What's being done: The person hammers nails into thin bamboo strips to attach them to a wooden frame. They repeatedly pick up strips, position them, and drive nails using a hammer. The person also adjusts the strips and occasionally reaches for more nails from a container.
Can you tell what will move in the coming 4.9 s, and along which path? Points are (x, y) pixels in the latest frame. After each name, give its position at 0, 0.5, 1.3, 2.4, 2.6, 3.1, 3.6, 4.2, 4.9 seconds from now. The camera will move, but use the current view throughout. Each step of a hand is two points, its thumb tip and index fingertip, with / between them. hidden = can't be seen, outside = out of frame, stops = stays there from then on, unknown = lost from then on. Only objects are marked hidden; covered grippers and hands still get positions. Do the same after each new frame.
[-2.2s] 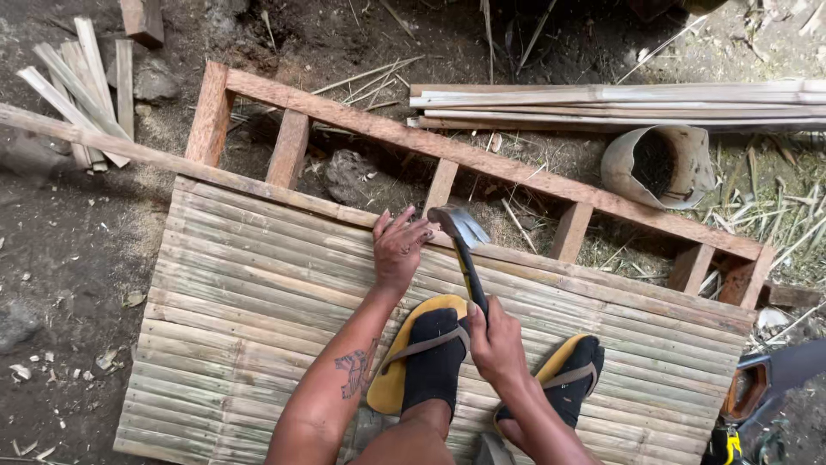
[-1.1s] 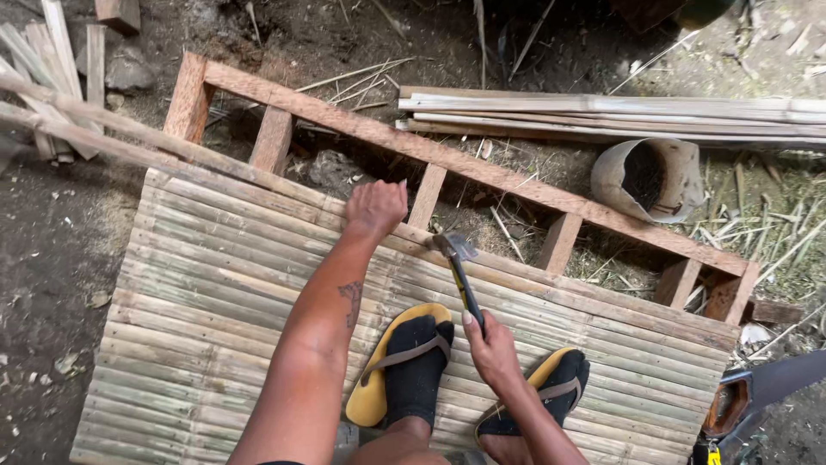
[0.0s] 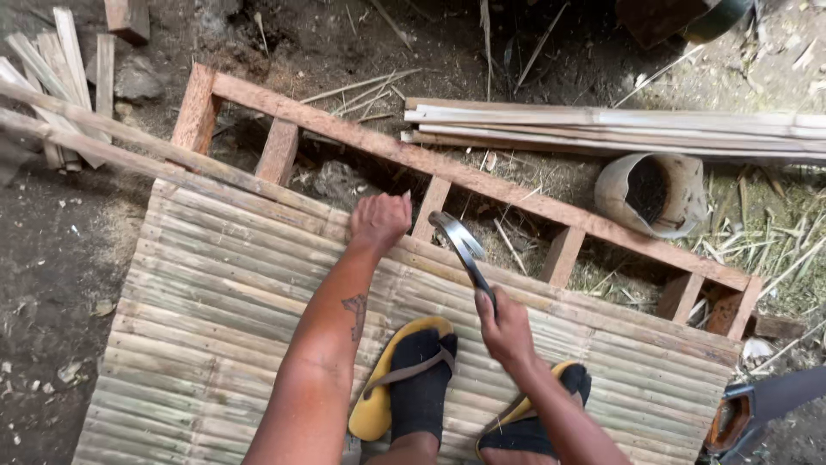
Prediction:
claw hammer with yellow and black handle: (470, 262) (485, 300) (580, 291) (580, 291) (535, 258) (470, 257) (331, 280) (289, 223) (317, 227)
long bamboo strip: (333, 217) (343, 229) (368, 224) (368, 224) (368, 224) (368, 224) (368, 224) (317, 206) (285, 195)
left hand: (408, 192)/(394, 223) (427, 189)/(416, 208) (551, 228)/(555, 219) (523, 223)/(525, 221) (495, 241)/(502, 247) (389, 297)/(389, 278) (272, 224)/(270, 216) (270, 194)/(275, 182) (174, 137)/(174, 126)
right hand: (479, 299)/(484, 307) (504, 324)/(517, 319) (608, 187)/(602, 187) (547, 244)/(548, 236) (548, 262)/(555, 249) (475, 290)/(487, 269) (352, 318)/(368, 301) (304, 253)/(321, 258) (331, 263)/(350, 276)

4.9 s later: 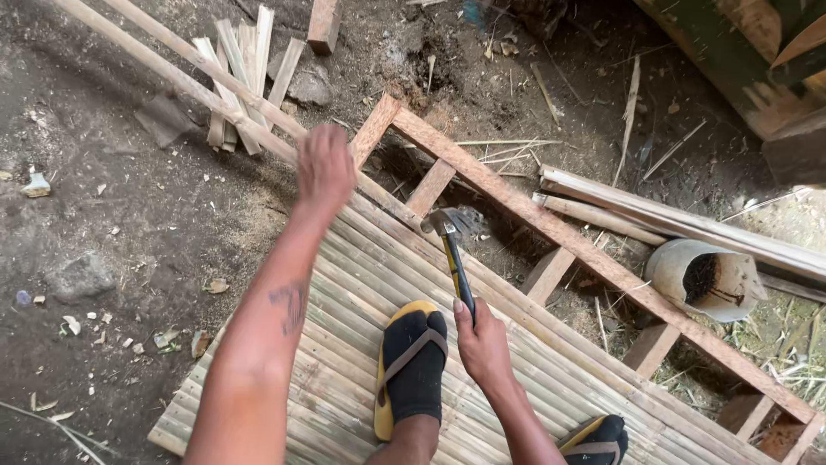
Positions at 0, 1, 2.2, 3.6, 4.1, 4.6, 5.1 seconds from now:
claw hammer with yellow and black handle: (456, 266) (519, 238) (531, 337) (531, 337) (464, 306) (373, 220) (375, 216)
left hand: (346, 143)/(345, 132) (346, 151)/(330, 146) (565, 284)/(579, 260) (550, 294)/(553, 268) (361, 216)/(361, 207) (328, 182)/(335, 177) (299, 179)/(285, 165)
right hand: (459, 303)/(467, 319) (482, 296)/(474, 301) (591, 324)/(596, 318) (597, 271)/(595, 273) (464, 325)/(476, 305) (387, 262)/(398, 273) (392, 259)/(401, 269)

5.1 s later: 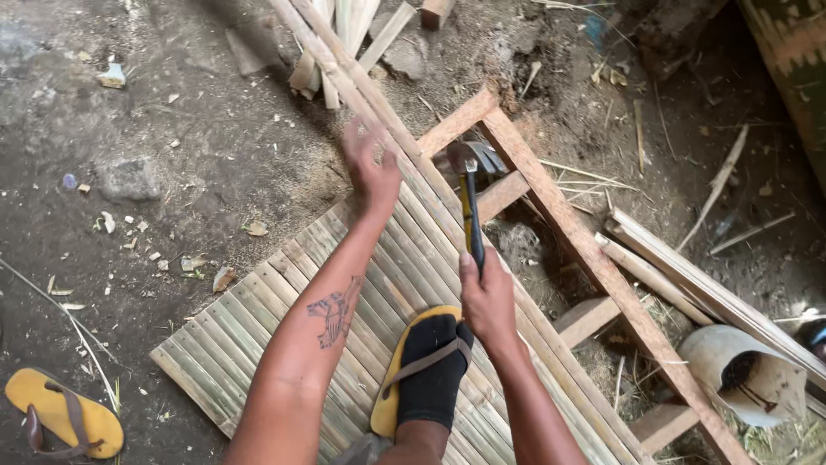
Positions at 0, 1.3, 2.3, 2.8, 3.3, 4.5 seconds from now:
claw hammer with yellow and black handle: (470, 207) (473, 181) outside outside stops
cut plastic container of nails: (745, 375) (745, 375) (745, 375) (754, 399) outside outside
long bamboo strip: (452, 207) (449, 178) (539, 341) stops
left hand: (389, 142)/(380, 122) (375, 83)/(383, 94) (691, 390)/(683, 382) (725, 299)/(728, 294) (737, 312)/(744, 302) (760, 321)/(750, 317)
right hand: (465, 255)/(468, 266) (464, 232)/(468, 223) outside (760, 413)/(759, 421) outside outside

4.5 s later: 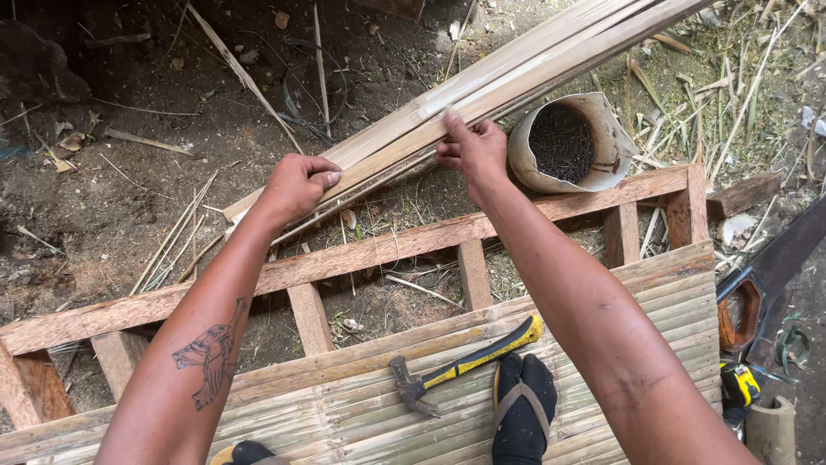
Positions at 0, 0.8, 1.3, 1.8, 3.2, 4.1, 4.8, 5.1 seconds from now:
long bamboo strip: (497, 101) (497, 113) (500, 121) (503, 135) (504, 123) (453, 247) (393, 303) (321, 341)
left hand: (338, 178)/(341, 176) (351, 201)/(349, 197) (351, 177)/(347, 185) (354, 167)/(352, 181) (378, 182)/(355, 163) (189, 287)/(203, 306) (173, 372)/(169, 371) (254, 334)/(264, 314)
right hand: (454, 111)/(457, 129) (478, 102)/(459, 121) (460, 119)/(459, 110) (455, 127)/(460, 137) (458, 119)/(456, 119) (459, 209)/(446, 208) (577, 194)/(557, 187) (366, 280)/(360, 292)

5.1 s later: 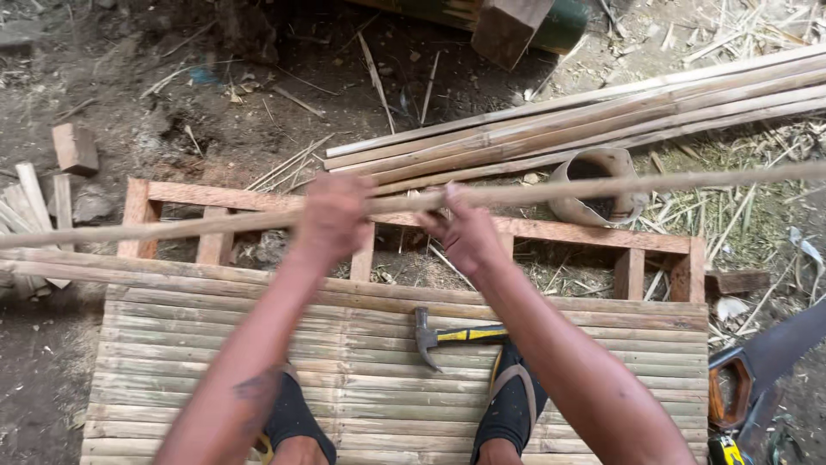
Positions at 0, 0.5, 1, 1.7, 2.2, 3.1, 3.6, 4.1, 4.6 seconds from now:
claw hammer with yellow and black handle: (465, 335) (465, 335) (463, 317) (583, 296) (621, 285) (664, 325) (674, 342) (694, 334) (684, 319)
long bamboo strip: (413, 203) (407, 257) (449, 281) (486, 266) (472, 267) (541, 273) (502, 268) (513, 273) (502, 279)
left hand: (354, 211)/(364, 200) (245, 244)/(235, 228) (443, 264)/(440, 248) (468, 273)/(473, 258) (614, 194)/(612, 192) (631, 271)/(629, 265) (549, 254)/(549, 252) (595, 265)/(593, 263) (580, 264)/(574, 265)
right hand: (448, 180)/(440, 193) (534, 271)/(522, 254) (473, 334)/(474, 297) (591, 295)/(593, 299) (633, 270)/(633, 277) (683, 305)/(683, 302) (691, 322)/(695, 317) (716, 308)/(723, 308) (694, 299)/(698, 303)

